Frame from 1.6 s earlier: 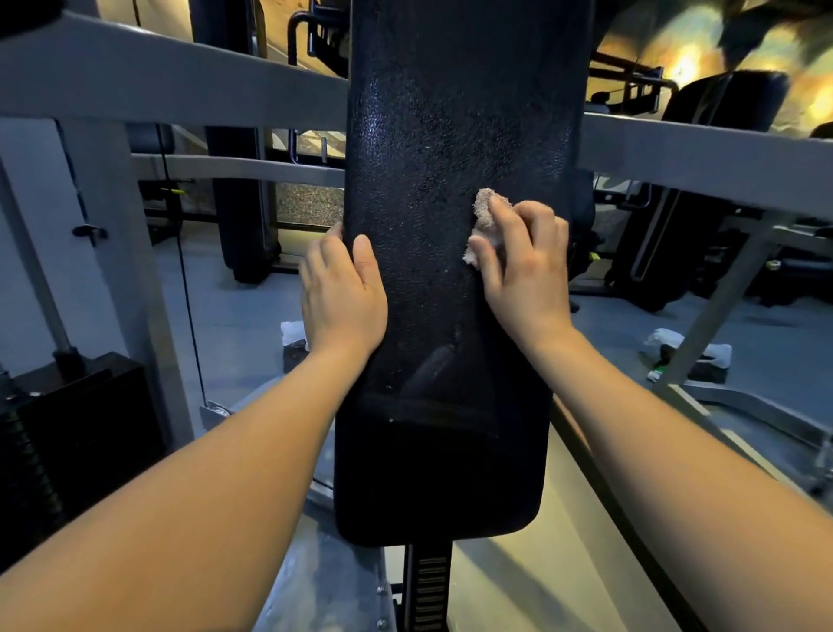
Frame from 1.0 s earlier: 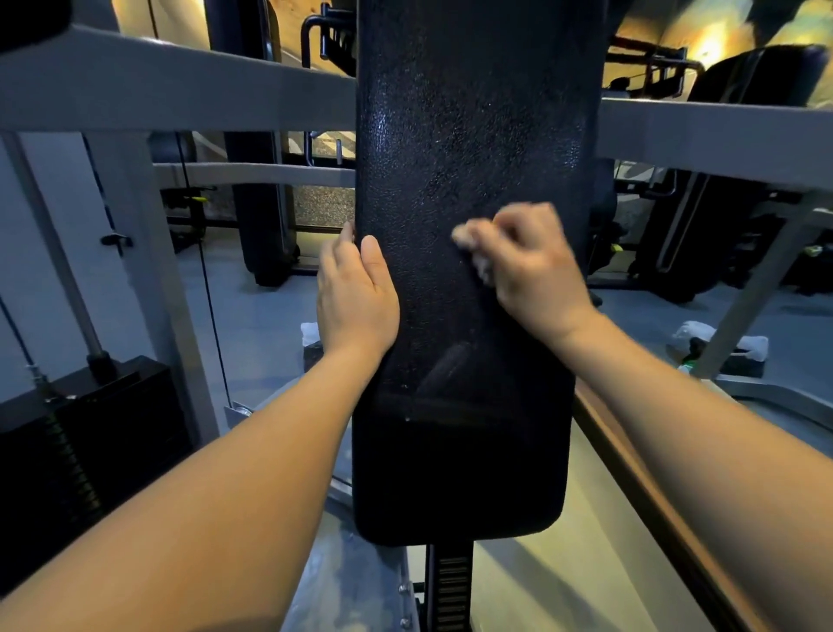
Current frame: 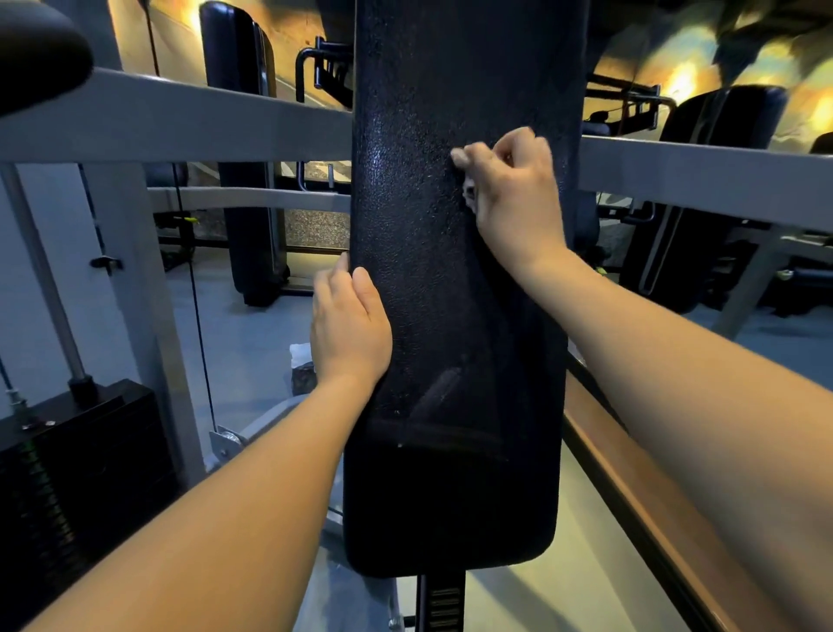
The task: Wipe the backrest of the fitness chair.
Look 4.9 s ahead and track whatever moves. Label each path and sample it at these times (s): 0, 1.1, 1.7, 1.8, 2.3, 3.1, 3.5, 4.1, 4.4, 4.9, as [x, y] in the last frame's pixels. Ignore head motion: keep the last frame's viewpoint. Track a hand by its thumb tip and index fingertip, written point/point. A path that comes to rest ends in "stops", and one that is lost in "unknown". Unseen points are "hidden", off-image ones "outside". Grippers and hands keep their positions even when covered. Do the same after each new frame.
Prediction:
small beige rag: [466, 180] [408, 246] [406, 321] [411, 292] [385, 396] [432, 372] [486, 321] [515, 312] [515, 306] [459, 298]
left hand: [357, 270]/[342, 256] [349, 274]/[364, 295] [339, 338]/[350, 367] [340, 338]/[352, 376] [341, 335]/[357, 374] [333, 354]/[341, 365] [337, 359]/[368, 401] [334, 363]/[362, 389] [336, 365]/[361, 398] [329, 365]/[346, 379]
right hand: [474, 167]/[474, 165] [420, 234]/[406, 225] [410, 309]/[403, 302] [424, 274]/[419, 268] [395, 386]/[391, 378] [441, 363]/[438, 367] [498, 296]/[512, 299] [525, 285]/[543, 285] [518, 295]/[546, 298] [465, 301]/[480, 298]

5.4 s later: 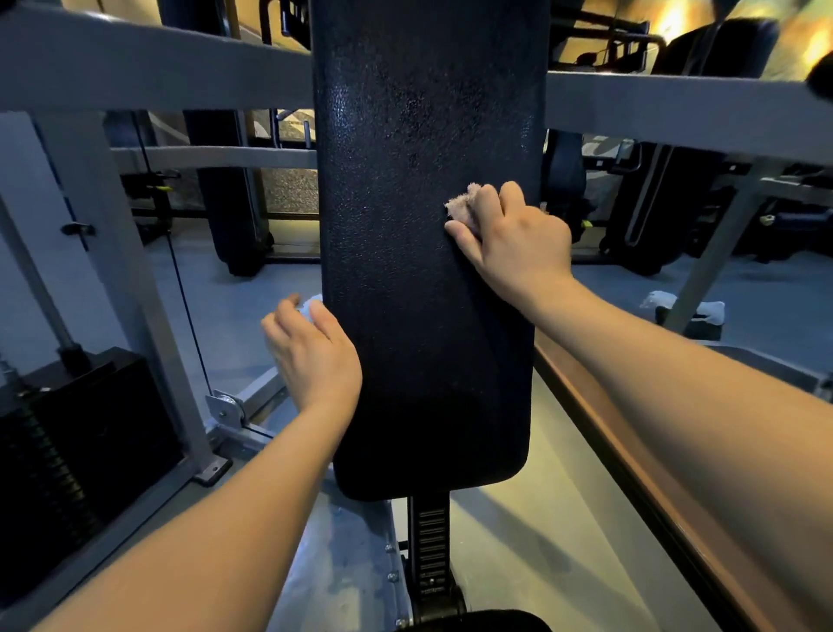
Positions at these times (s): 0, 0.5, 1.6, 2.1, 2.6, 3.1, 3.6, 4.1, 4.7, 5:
small beige rag: [463, 207] [446, 286] [508, 351] [464, 447] [465, 393] [510, 352] [454, 367] [469, 423] [478, 409] [464, 436]
left hand: [310, 302]/[299, 300] [402, 278]/[393, 232] [408, 293]/[398, 245] [418, 329]/[417, 284] [415, 331]/[416, 286] [393, 355]/[405, 315] [389, 357]/[401, 319] [387, 359]/[402, 321] [386, 362]/[401, 322] [384, 366]/[399, 324]
right hand: [460, 213]/[495, 207] [452, 287]/[463, 276] [504, 358]/[516, 366] [468, 445]/[476, 437] [473, 389]/[487, 390] [523, 350]/[533, 351] [459, 367]/[470, 361] [474, 427]/[485, 420] [483, 412]/[492, 407] [475, 432]/[481, 414]

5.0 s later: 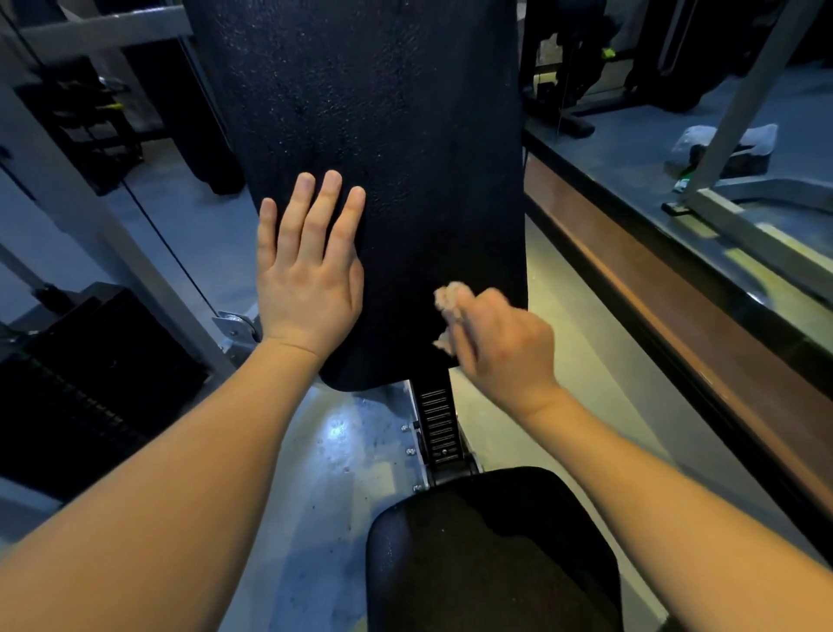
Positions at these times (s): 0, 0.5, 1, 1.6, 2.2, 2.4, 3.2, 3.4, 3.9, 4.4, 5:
small beige rag: [446, 310] [495, 290] [422, 382] [412, 322] [403, 305] [373, 196] [303, 74] [297, 68] [339, 253] [246, 46] [367, 395]
left hand: [339, 244]/[344, 187] [341, 251]/[345, 191] [345, 285]/[350, 244] [396, 295]/[397, 305] [398, 291]/[392, 249] [354, 176]/[340, 160] [267, 74]/[274, 34] [280, 106]/[275, 30] [320, 291]/[323, 255] [221, 56]/[223, 23] [362, 422]/[365, 409]
right hand: [459, 305]/[464, 283] [504, 288]/[515, 288] [422, 376]/[432, 369] [428, 307]/[424, 288] [420, 285]/[414, 270] [400, 189]/[400, 153] [325, 63]/[326, 49] [306, 99]/[325, 53] [361, 261]/[364, 257] [275, 51]/[275, 31] [396, 399]/[378, 384]

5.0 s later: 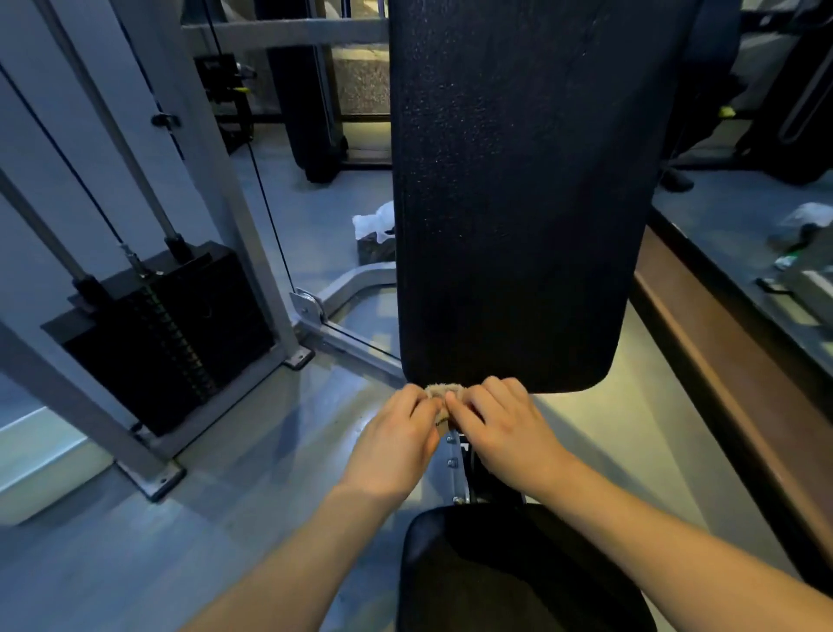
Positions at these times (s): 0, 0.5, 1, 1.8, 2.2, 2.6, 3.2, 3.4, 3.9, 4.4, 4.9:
small beige rag: [442, 399] [478, 226] [529, 92] outside [456, 260] [530, 140] [492, 289] [482, 431] [502, 407] [554, 399] [585, 392]
left hand: [435, 423]/[438, 411] [421, 253]/[435, 238] [409, 253]/[426, 216] [407, 270]/[425, 218] [406, 272]/[422, 225] [403, 315]/[413, 259] [407, 356]/[397, 287] [424, 362]/[392, 292] [436, 353]/[391, 295] [429, 354]/[391, 294] [428, 354]/[392, 293]
right hand: [469, 410]/[454, 392] [515, 236]/[511, 218] [561, 114]/[549, 71] outside [485, 267]/[459, 251] [563, 161]/[551, 134] [516, 311]/[501, 279] [500, 443]/[488, 414] [512, 403]/[504, 398] [559, 405]/[562, 395] [591, 392]/[563, 405]

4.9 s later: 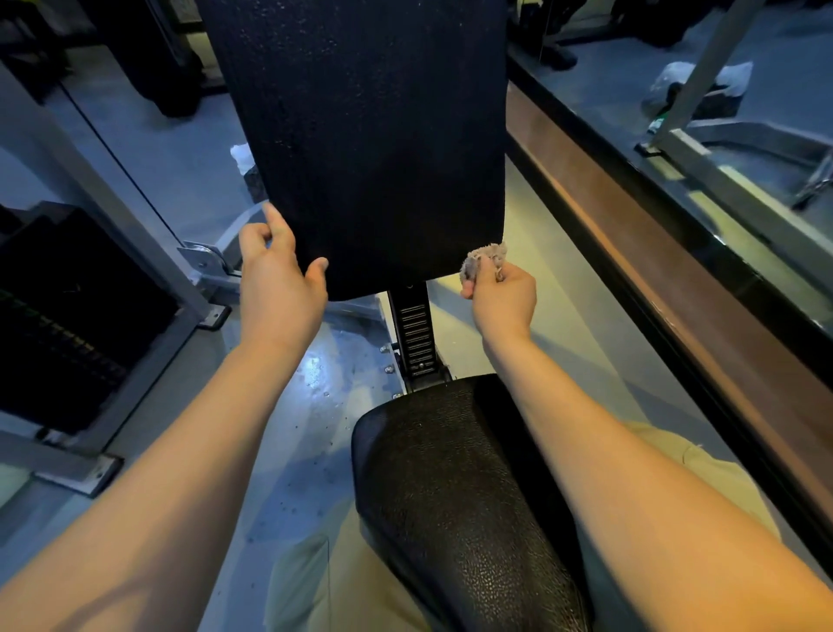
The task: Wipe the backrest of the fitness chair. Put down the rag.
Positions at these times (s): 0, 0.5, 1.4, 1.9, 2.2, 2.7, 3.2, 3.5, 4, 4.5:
small beige rag: [483, 262] [423, 278] [314, 304] [300, 274] [263, 218] [270, 216] [266, 221] [236, 134] [329, 217] [361, 202]
left hand: [320, 258]/[262, 199] [295, 270]/[279, 208] [254, 282]/[261, 269] [245, 264]/[255, 251] [269, 224]/[261, 188] [280, 239]/[271, 241] [270, 243]/[272, 238] [227, 157]/[223, 144] [328, 248]/[330, 232] [351, 212]/[354, 201]
right hand: [488, 261]/[466, 280] [427, 286]/[412, 294] [339, 322]/[317, 281] [341, 301]/[299, 255] [327, 249]/[287, 210] [447, 192]/[458, 147] [469, 60]/[469, 90] [471, 55]/[465, 97] [469, 65]/[463, 88] [476, 35]/[478, 77]

